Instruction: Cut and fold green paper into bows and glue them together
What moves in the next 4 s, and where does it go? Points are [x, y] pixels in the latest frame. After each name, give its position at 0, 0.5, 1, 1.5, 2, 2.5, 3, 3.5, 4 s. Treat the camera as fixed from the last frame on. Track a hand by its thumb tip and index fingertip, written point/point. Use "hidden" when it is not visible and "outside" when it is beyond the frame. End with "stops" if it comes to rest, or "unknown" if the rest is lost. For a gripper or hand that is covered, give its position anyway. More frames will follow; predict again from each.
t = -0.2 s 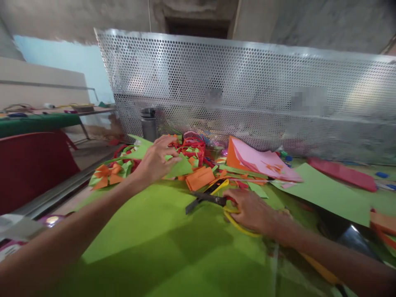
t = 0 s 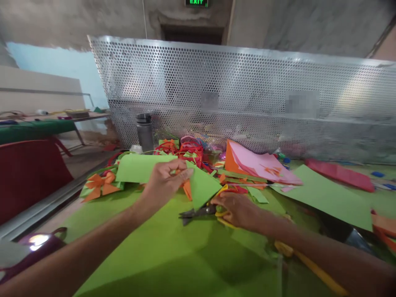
yellow-handled scissors: [212, 210] [212, 187] [218, 193] stops
small folded green paper: [202, 186] [212, 217] [223, 223] [226, 223] [225, 223] [228, 222] [236, 239] [235, 247] [232, 224]
long green paper sheet: [140, 168] [139, 193] stops
black and yellow utility knife: [201, 210] [209, 181] stops
left hand: [194, 172]/[187, 182] [206, 192]/[199, 197] [209, 201]/[204, 202] [209, 201]/[205, 203] [209, 201]/[205, 202] [212, 204]/[210, 205] [224, 221]/[223, 214] [229, 231]/[224, 240] [230, 233]/[232, 224]
right hand: [225, 215]/[212, 205] [217, 195]/[212, 191] [238, 205]/[235, 217] [240, 216]/[236, 218] [236, 227]/[233, 220] [234, 232]/[230, 222] [235, 223]/[250, 234] [232, 224]/[243, 225] [238, 218]/[238, 222]

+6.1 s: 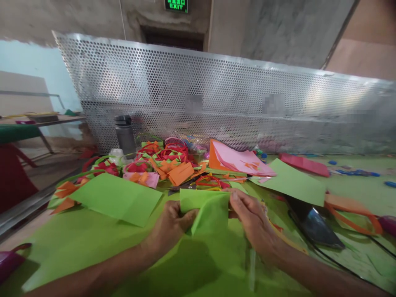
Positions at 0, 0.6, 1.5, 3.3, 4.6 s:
small folded green paper: [207, 214] [210, 220] [204, 205] [195, 255] [192, 242]
black and yellow utility knife: [193, 179] [193, 179] [193, 179] [193, 179] [186, 184]
left hand: [203, 212]/[199, 220] [204, 215]/[204, 220] [197, 204]/[197, 203] [195, 269]/[200, 257] [205, 266]/[201, 255]
right hand: [229, 196]/[218, 199] [220, 204]/[219, 199] [226, 193]/[221, 205] [215, 223]/[217, 227] [194, 181]/[191, 175]

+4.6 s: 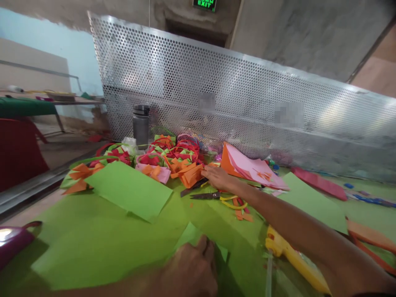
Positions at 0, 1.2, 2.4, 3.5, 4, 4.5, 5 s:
small folded green paper: [201, 247] [204, 271] [197, 289] [206, 295] outside outside outside
black and yellow utility knife: [198, 184] [286, 239] [269, 271] [267, 269] [268, 273] [281, 296] [281, 284]
left hand: [215, 277]/[210, 264] [195, 266]/[216, 254] outside/[220, 269] outside/[221, 250] unknown
right hand: [205, 182]/[202, 176] [284, 253]/[281, 234] [282, 281]/[269, 257] [281, 283]/[264, 259] [284, 288]/[266, 265] outside/[269, 275] [293, 295]/[273, 267]

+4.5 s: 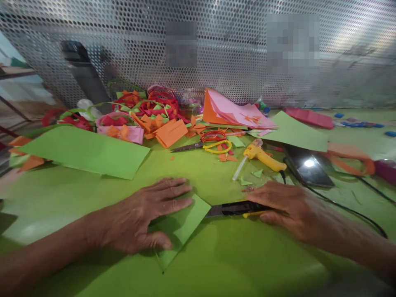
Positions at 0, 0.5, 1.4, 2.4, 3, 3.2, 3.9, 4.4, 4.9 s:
small folded green paper: [177, 226] [177, 226] [177, 227] [177, 227] [177, 228] [177, 228] [177, 228] [178, 227] [180, 211]
black and yellow utility knife: [241, 209] [245, 199] [243, 197] [243, 198] [243, 199] [242, 198] [242, 199] [241, 205] [240, 209]
left hand: [171, 254]/[196, 201] [170, 255]/[196, 200] [169, 256]/[194, 201] [170, 254]/[196, 201] [170, 256]/[196, 202] [170, 256]/[196, 201] [170, 255]/[195, 201] [172, 242]/[195, 201] [173, 224]/[193, 209]
right hand: [260, 213]/[243, 197] [263, 206]/[248, 191] [263, 205]/[249, 189] [261, 207]/[246, 190] [261, 207]/[246, 191] [261, 207]/[246, 190] [260, 207]/[245, 191] [261, 213]/[244, 195] [261, 212]/[243, 201]

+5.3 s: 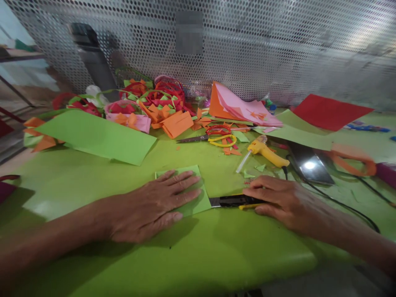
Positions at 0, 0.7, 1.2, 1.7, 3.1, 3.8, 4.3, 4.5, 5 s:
black and yellow utility knife: [238, 201] [241, 214] [245, 206] [233, 203] [218, 222] [219, 223] [218, 223] [220, 225] [214, 228]
right hand: [258, 203]/[243, 197] [266, 217]/[251, 208] [264, 211]/[253, 200] [251, 207]/[237, 200] [240, 225]/[224, 221] [239, 224]/[223, 219] [238, 226]/[222, 219] [239, 228]/[223, 221] [237, 230]/[221, 226]

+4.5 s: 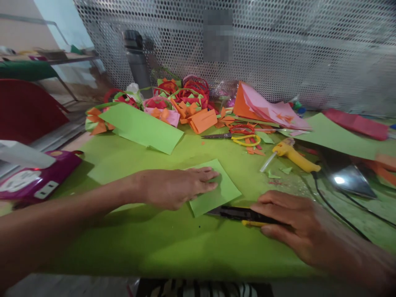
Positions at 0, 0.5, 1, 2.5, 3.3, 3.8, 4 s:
small folded green paper: [212, 187] [211, 187] [209, 191] [204, 181] [206, 179] [282, 139] [264, 152]
black and yellow utility knife: [244, 214] [239, 215] [254, 182] [233, 144] [233, 144] [233, 144] hidden
left hand: [186, 192]/[217, 188] [190, 194]/[217, 187] [197, 193]/[221, 187] [189, 230]/[190, 178] [188, 182]/[194, 186] [274, 103]/[269, 113] [263, 119]/[257, 129]
right hand: [263, 220]/[246, 212] [262, 221]/[244, 215] [267, 193]/[256, 183] [208, 220]/[210, 187] [214, 198]/[215, 191] [322, 81]/[274, 106] [329, 70]/[280, 95]

